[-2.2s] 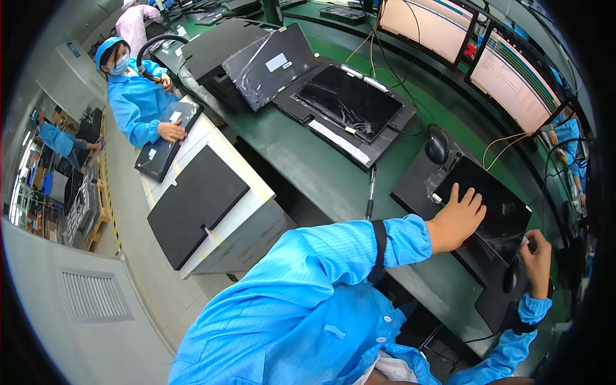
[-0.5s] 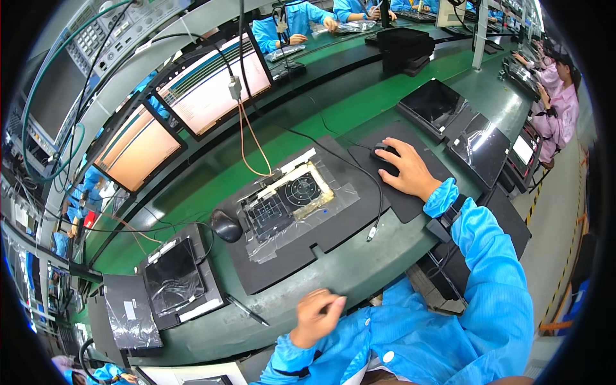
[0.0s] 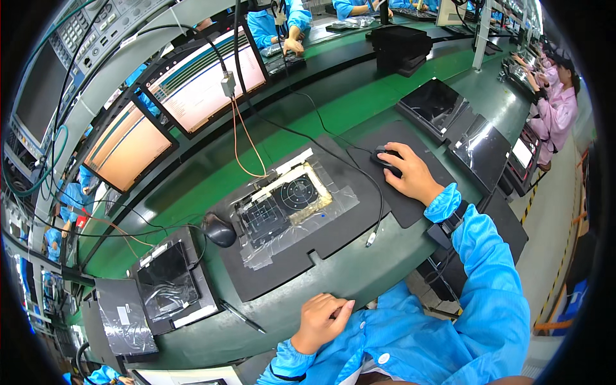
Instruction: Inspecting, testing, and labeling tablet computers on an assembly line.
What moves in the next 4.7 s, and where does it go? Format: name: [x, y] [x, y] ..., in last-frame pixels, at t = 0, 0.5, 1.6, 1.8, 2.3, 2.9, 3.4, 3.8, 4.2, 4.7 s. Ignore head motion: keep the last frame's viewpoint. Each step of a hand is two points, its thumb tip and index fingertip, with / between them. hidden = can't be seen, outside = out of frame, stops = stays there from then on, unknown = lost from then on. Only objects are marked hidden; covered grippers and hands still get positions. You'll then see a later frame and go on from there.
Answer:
film-wrapped tablet: [433, 105] [433, 105] [437, 79] [436, 126] [244, 292] [231, 273] [257, 265] [253, 272] stops
black cable with silver plug: [371, 239] [371, 239] [371, 239] [371, 239] [367, 244] [363, 249] [335, 258] [323, 275] [319, 272] [324, 240]
left hand: [351, 301]/[346, 306] [350, 302]/[345, 306] [326, 298]/[326, 299] [281, 298]/[328, 280] [232, 338]/[233, 314] [213, 301]/[224, 284] [235, 296]/[242, 281] [232, 303]/[238, 289] [235, 301]/[243, 285] [258, 304]/[261, 281]
right hand: [388, 171]/[381, 156] [388, 172]/[381, 157] [457, 99]/[461, 95] [471, 158]/[479, 143] [371, 239]/[364, 226] [365, 252]/[371, 245] [344, 267]/[341, 255] [332, 282]/[331, 273] [323, 278]/[327, 271] [313, 265]/[299, 259]

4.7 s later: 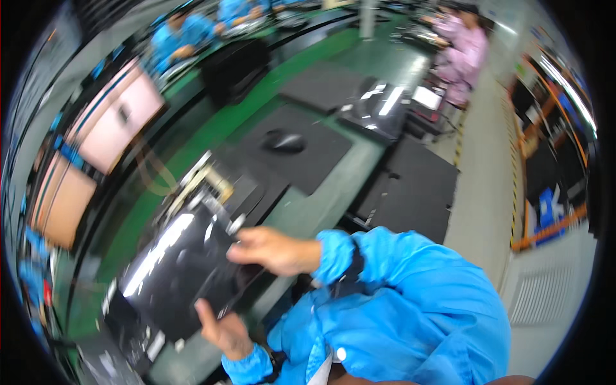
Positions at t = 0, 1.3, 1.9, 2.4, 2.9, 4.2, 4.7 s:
film-wrapped tablet: [181, 269] [207, 206] [200, 207] stops
black pen: [195, 329] [195, 329] [195, 329] [195, 329] hidden hidden [196, 311]
black cable with silver plug: [236, 226] [237, 164] stops
left hand: [198, 303]/[196, 282] [215, 254]/[181, 233] [204, 296]/[179, 277] [186, 339]/[181, 339] outside unknown
right hand: [232, 252]/[221, 250] [257, 199]/[244, 175] [218, 261]/[200, 243] [217, 321]/[212, 305] [209, 322]/[208, 315] [199, 327]/[197, 315] [205, 324]/[210, 309]

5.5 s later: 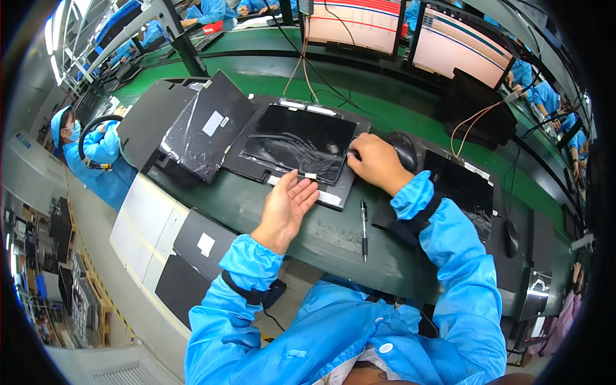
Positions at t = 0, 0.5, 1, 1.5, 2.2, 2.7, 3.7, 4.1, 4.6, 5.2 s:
film-wrapped tablet: [298, 141] [246, 140] [219, 122] stops
film-wrapped tablet: [536, 294] [536, 294] [536, 294] [536, 294] [535, 294] [534, 242] [268, 181] [272, 188] [291, 152] [298, 134]
black cable with black plug: [351, 153] [369, 177] [369, 177] [369, 177] [369, 177] [369, 177] [330, 193] [325, 191] [341, 168] [354, 149]
left hand: [294, 170]/[298, 177] [217, 150]/[210, 137] [193, 120]/[187, 106] [337, 220]/[335, 210] [351, 227]/[351, 214] [422, 249]/[446, 246] [250, 212]/[256, 195] [255, 216]/[258, 198] [283, 162]/[287, 157] [253, 142]/[259, 140]
right hand: [350, 156]/[355, 153] [390, 211]/[396, 183] [385, 163]/[398, 137] [372, 156]/[384, 137] [515, 297]/[529, 291] [525, 294]/[532, 288] [336, 203]/[335, 188] [334, 202]/[335, 189] [327, 191]/[329, 166] [324, 170]/[324, 155]

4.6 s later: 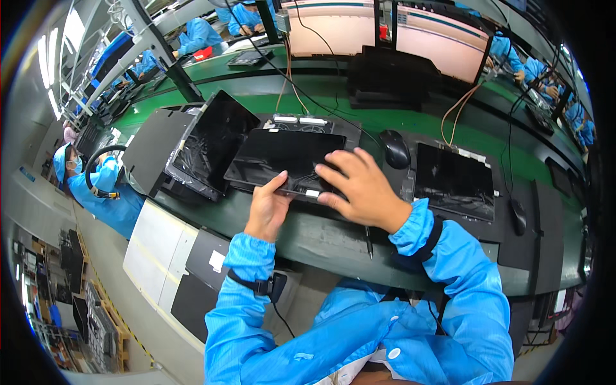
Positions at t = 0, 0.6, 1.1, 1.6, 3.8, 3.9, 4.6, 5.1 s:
film-wrapped tablet: [286, 162] [291, 144] [277, 135] [288, 147] [297, 145] stops
black pen: [369, 241] [369, 241] [369, 241] [369, 241] [369, 214] [366, 215] [241, 257] [244, 259]
black cable with black plug: [337, 173] [348, 154] stops
left hand: [281, 174]/[284, 168] [251, 158]/[257, 156] [267, 140]/[276, 139] [237, 153]/[253, 143] [345, 246]/[344, 247] [339, 248]/[338, 249] [241, 291]/[210, 273] [241, 292]/[211, 275]
right hand: [326, 195]/[325, 171] [321, 176]/[319, 161] [333, 139]/[333, 131] [336, 170]/[334, 157] [363, 232]/[380, 231] [364, 233]/[381, 232] [227, 268]/[228, 266] [229, 265]/[229, 262]

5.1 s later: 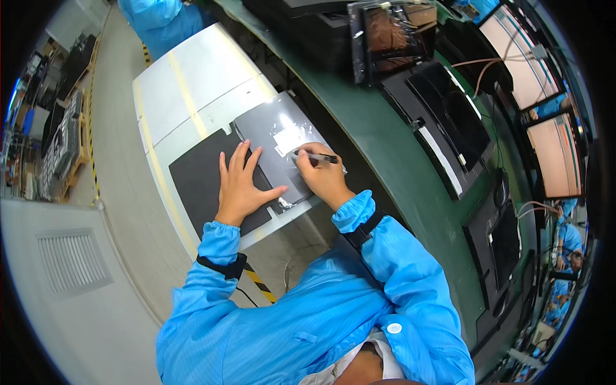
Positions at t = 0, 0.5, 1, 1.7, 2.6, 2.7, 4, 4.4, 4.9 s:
film-wrapped tablet: [504, 244] [504, 244] [504, 244] [504, 244] [504, 244] [504, 244] [504, 244] [508, 249] [517, 221]
black pen: [317, 157] [465, 250] [461, 267] [472, 274] stops
black foam tray: [510, 322] [510, 322] [510, 322] [510, 322] [477, 346] [474, 349] [458, 370] stops
black cable with silver plug: [511, 276] [511, 276] [511, 276] [511, 276] [511, 276] [511, 276] [503, 270] [508, 273] [505, 288]
left hand: [284, 188]/[261, 148] [281, 163]/[277, 144] [459, 271]/[478, 270] [454, 271]/[468, 268] [452, 271]/[463, 269] [451, 271]/[463, 270] [476, 265]/[498, 238] [482, 268]/[511, 250] [509, 221]/[511, 209]
right hand: [303, 154]/[302, 150] [459, 263]/[463, 262] [457, 280]/[465, 280] [474, 284]/[471, 282] [451, 376]/[447, 371] [445, 382]/[442, 377] [497, 280]/[504, 274] [507, 277]/[510, 274] [469, 282]/[477, 276]

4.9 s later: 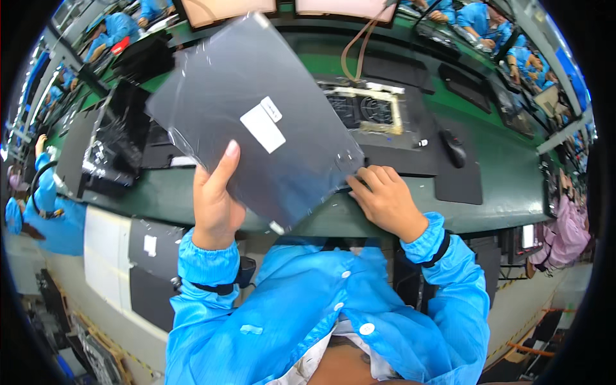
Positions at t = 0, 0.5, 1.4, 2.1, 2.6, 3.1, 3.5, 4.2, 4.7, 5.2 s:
film-wrapped tablet: [258, 123] [257, 204] [169, 274] [155, 252] [157, 245] stops
film-wrapped tablet: [117, 130] [117, 130] [117, 130] [117, 130] [117, 130] [117, 130] [116, 142] [129, 127] [132, 121] [137, 118]
black pen: [348, 189] [335, 214] [308, 212] [328, 184] [336, 189] stops
black computer mouse: [453, 148] [453, 148] [453, 148] [453, 148] [454, 147] [456, 154] [442, 141] [455, 146] stops
left hand: [236, 145]/[245, 125] [246, 218]/[252, 200] [156, 285]/[158, 272] [171, 269]/[155, 262] [322, 205]/[327, 172] [221, 140]/[212, 122] [107, 140]/[87, 139] [117, 128]/[99, 123] [122, 123]/[102, 122] [128, 100]/[109, 97]
right hand: [361, 191]/[360, 178] [307, 209]/[302, 193] [289, 206]/[283, 193] [337, 191]/[345, 167] [447, 157]/[460, 136] [452, 161]/[456, 140] [433, 156]/[441, 135] [368, 177]/[369, 158] [374, 182]/[375, 166] [374, 189]/[376, 174]

